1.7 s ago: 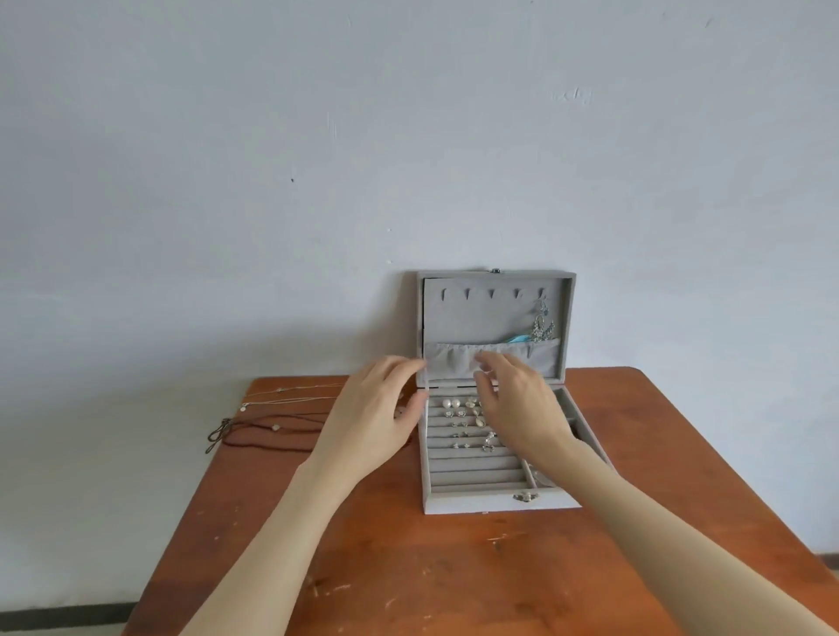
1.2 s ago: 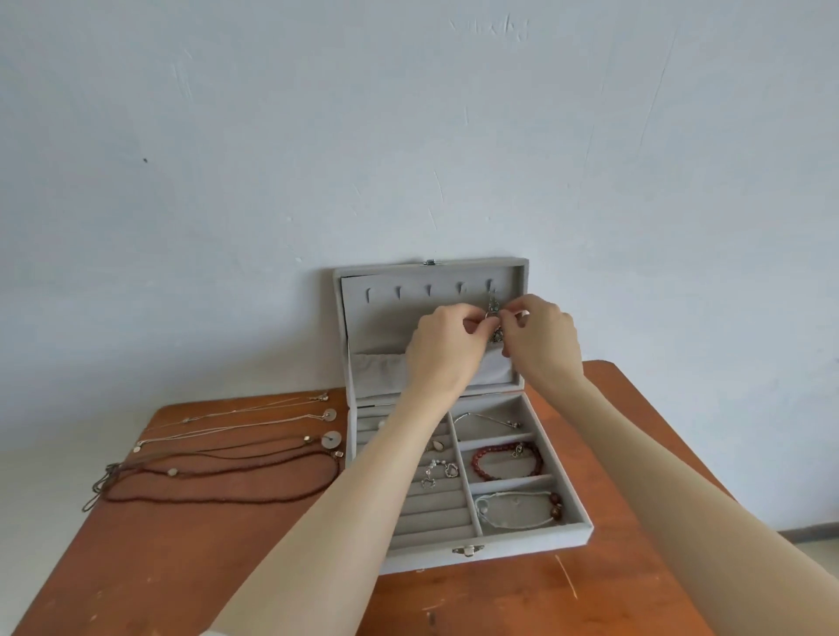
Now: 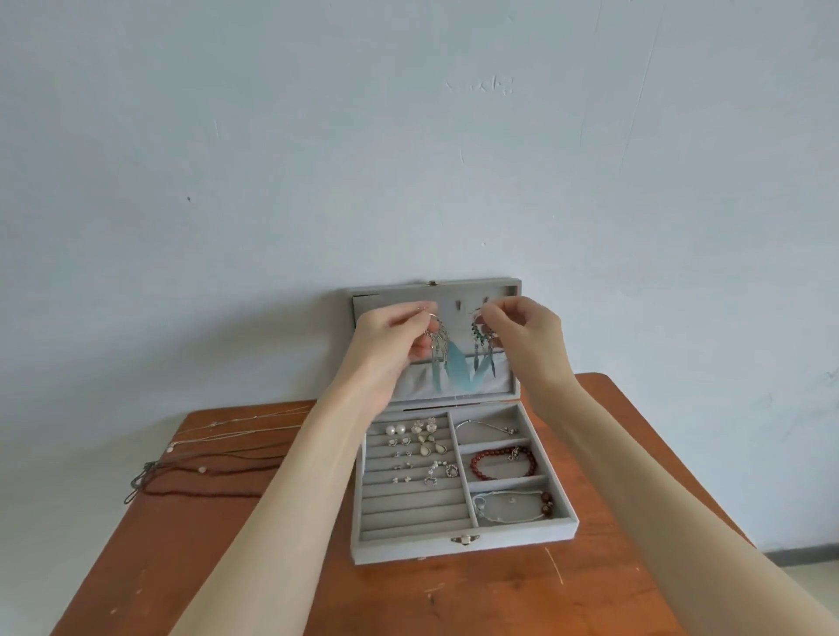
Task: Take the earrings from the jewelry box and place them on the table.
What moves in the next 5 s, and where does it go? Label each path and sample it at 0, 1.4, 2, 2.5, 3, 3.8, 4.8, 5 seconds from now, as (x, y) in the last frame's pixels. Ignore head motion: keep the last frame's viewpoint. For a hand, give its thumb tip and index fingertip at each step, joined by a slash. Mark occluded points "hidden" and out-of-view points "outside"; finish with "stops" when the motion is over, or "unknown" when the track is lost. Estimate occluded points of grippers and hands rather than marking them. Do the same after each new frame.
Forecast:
turquoise feather earring: (448, 354) outside (140, 590) (131, 597) (119, 607) stops
turquoise feather earring: (484, 351) outside (187, 570) stops
large pearl earring: (391, 430) (391, 430) (391, 430) (391, 430) (391, 430) (330, 440) (237, 523) (236, 524)
large pearl earring: (401, 429) (401, 429) (401, 429) (401, 429) (401, 429) (367, 432) (261, 516) (264, 511)
left hand: (423, 318)/(437, 309) (130, 555)/(123, 602) (174, 484)/(173, 494) (209, 507)/(227, 488) (378, 425)/(380, 406) (333, 437)/(329, 432) (235, 515)/(241, 495) (235, 478)/(247, 458)
right hand: (486, 310)/(478, 316) (154, 606)/(145, 607) (184, 503)/(184, 504) (278, 485)/(268, 477) (417, 427)/(410, 419) (367, 432)/(369, 428) (259, 511)/(251, 489) (287, 484)/(275, 464)

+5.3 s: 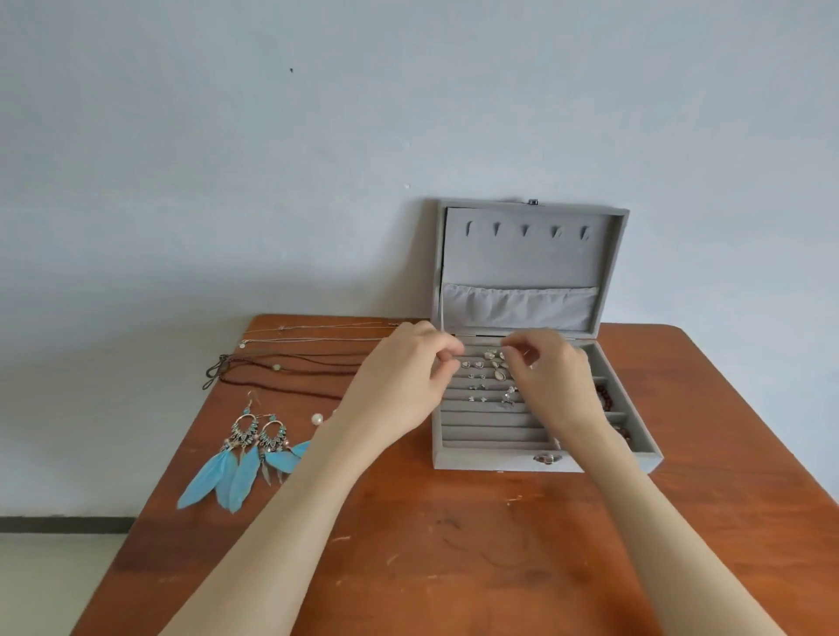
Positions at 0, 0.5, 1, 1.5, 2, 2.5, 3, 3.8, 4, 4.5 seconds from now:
gold stud earring: (490, 355) (490, 355) (495, 353) (384, 400) (386, 415) (376, 405) stops
gold stud earring: (502, 355) (502, 355) (503, 354) (419, 392) (403, 414) (422, 411) stops
crystal stud earring: (465, 365) (465, 365) (465, 365) (465, 365) (465, 365) (465, 365) (465, 365) (466, 367) (457, 343) (318, 419)
crystal stud earring: (478, 365) (478, 365) (478, 365) (478, 365) (478, 365) (478, 365) (478, 365) (473, 369) (474, 362) (350, 420)
left hand: (456, 350)/(467, 338) (495, 344)/(497, 332) (497, 347)/(495, 345) (393, 390)/(393, 392) (386, 391)/(394, 399) (383, 381)/(394, 380) (463, 349)/(469, 336) (466, 351)/(470, 348) (456, 340)/(462, 336) (323, 407)/(330, 404)
right hand: (509, 346)/(498, 345) (518, 345)/(507, 341) (504, 348)/(505, 347) (420, 382)/(419, 387) (397, 392)/(393, 395) (417, 378)/(412, 383) (492, 354)/(477, 350) (473, 357)/(474, 360) (473, 354)/(475, 361) (348, 412)/(351, 412)

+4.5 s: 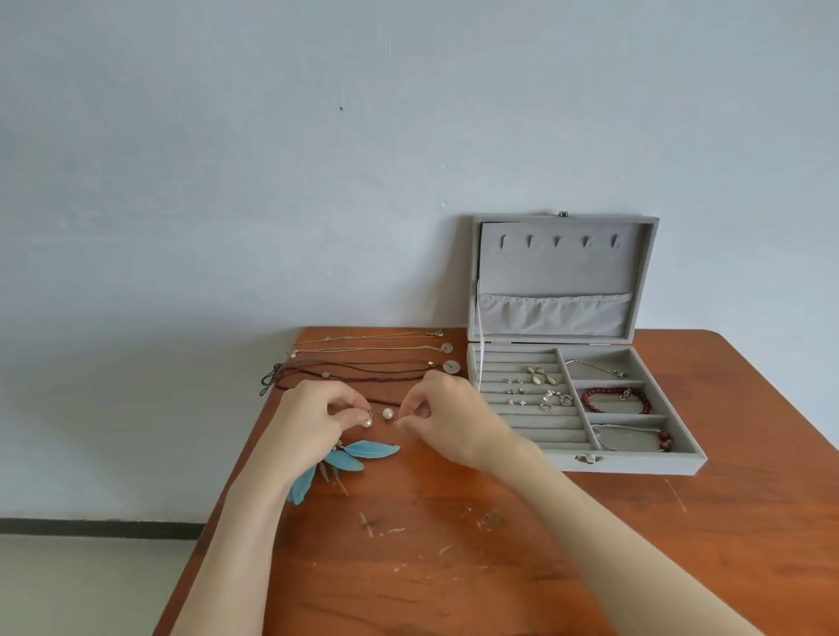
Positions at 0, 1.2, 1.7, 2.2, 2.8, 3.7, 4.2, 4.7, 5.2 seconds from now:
crystal stud earring: (367, 421) hidden (367, 439) stops
crystal stud earring: (396, 422) hidden (378, 436) stops
cream teardrop earring: (536, 378) (536, 378) (536, 378) (534, 374) (543, 379) (433, 449) stops
cream teardrop earring: (551, 378) hidden hidden (542, 375) (548, 378) (452, 450) (448, 444) stops
left hand: (371, 410)/(378, 407) (424, 385)/(435, 381) (535, 354)/(531, 344) (535, 361)/(531, 354) (541, 359)/(539, 366) (434, 427)/(432, 433) (427, 420)/(429, 428) (433, 405)/(436, 404) (488, 385)/(495, 376)
right hand: (394, 414)/(396, 415) (476, 379)/(469, 385) (548, 367)/(532, 359) (543, 366)/(534, 367) (545, 367)/(542, 371) (451, 435)/(447, 441) (437, 418)/(433, 418) (452, 414)/(445, 412) (534, 375)/(518, 367)

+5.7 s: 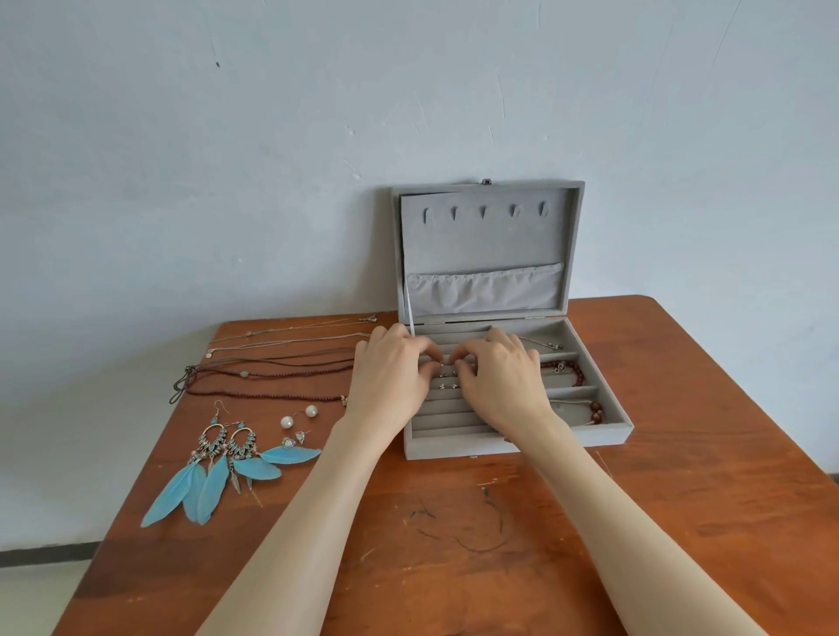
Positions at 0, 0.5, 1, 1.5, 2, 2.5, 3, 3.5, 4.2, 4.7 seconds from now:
tiny silver stud earring: (442, 359) (443, 363) (441, 363) (440, 363) (438, 363) (380, 380) (287, 454) (283, 468) hidden hidden
tiny silver stud earring: (450, 359) (451, 363) (450, 362) (448, 362) (445, 362) (401, 379) (307, 454) (305, 457) hidden hidden
left hand: (441, 352)/(444, 347) (443, 352)/(438, 347) (444, 355)/(438, 351) (445, 356)/(441, 352) (440, 353)/(438, 351) (383, 367)/(383, 372) (293, 450)/(289, 453) (291, 442)/(296, 438) (447, 371)/(446, 359) (445, 369)/(443, 364)
right hand: (463, 354)/(452, 351) (456, 355)/(458, 359) (454, 355)/(447, 352) (449, 354)/(450, 355) (447, 356)/(443, 356) (403, 371)/(398, 371) (315, 460)/(313, 465) (312, 447)/(306, 441) (461, 369)/(446, 358) (458, 364)/(454, 365)

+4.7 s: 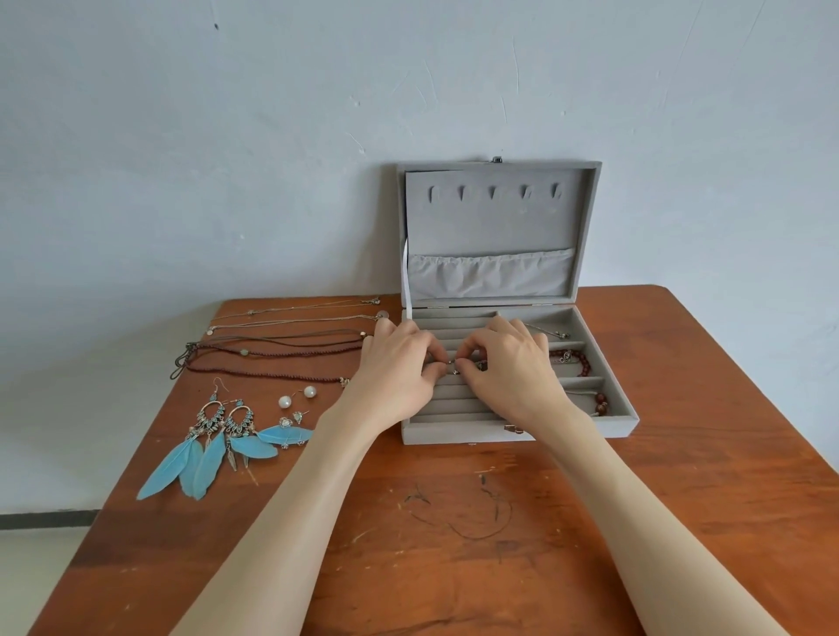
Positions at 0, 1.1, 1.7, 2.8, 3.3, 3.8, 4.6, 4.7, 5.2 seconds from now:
small stud earring: (447, 363) (444, 361) (447, 362) (357, 433) (360, 443) hidden hidden hidden (359, 450)
small stud earring: (458, 362) (459, 364) (457, 364) (376, 438) (370, 443) hidden hidden hidden (374, 444)
tiny pearl stud earring: (446, 371) (446, 371) (446, 371) (446, 371) (446, 371) (446, 371) (447, 377) (448, 377) (406, 362)
left hand: (447, 355)/(445, 350) (446, 347)/(445, 350) (452, 353)/(445, 351) (359, 425)/(358, 417) (364, 430)/(367, 417) (421, 375)/(426, 357) (451, 362)/(448, 355) (451, 362)/(449, 353) (407, 351)/(407, 356)
right hand: (460, 351)/(456, 352) (460, 352)/(457, 353) (459, 351)/(456, 353) (382, 456)/(380, 450) (374, 447)/(376, 446) (466, 381)/(462, 376) (459, 378)/(461, 375) (458, 378)/(461, 374) (455, 366)/(455, 369)

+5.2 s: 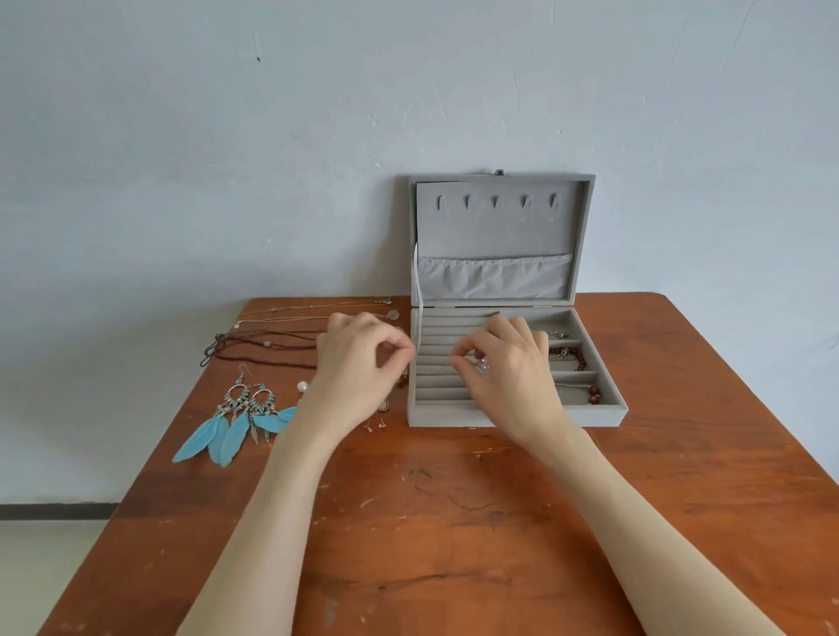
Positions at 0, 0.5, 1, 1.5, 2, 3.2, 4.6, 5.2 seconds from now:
tiny pearl stud earring: (413, 351) (297, 435) (303, 445) (303, 445) (303, 445) hidden hidden hidden
tiny pearl stud earring: (452, 358) (320, 443) (324, 442) (321, 444) (319, 447) hidden hidden hidden
silver ring drop earring: (485, 361) (485, 361) (485, 361) (485, 361) (488, 361) (439, 341) (362, 459) (384, 470)
silver ring drop earring: (499, 360) (499, 360) (499, 360) (497, 359) (495, 359) (479, 359) (387, 459) hidden
left hand: (414, 340)/(414, 346) (294, 434)/(298, 434) (297, 424)/(305, 417) (453, 352)/(456, 342) (488, 341)/(488, 340) (439, 341)/(453, 330) (364, 428)/(368, 422) (427, 396)/(435, 382)
right hand: (458, 357)/(458, 360) (328, 457)/(329, 454) (326, 452)/(328, 444) (493, 344)/(485, 341) (495, 344)/(487, 343) (482, 353)/(459, 344) (388, 434)/(377, 433) (467, 399)/(458, 390)

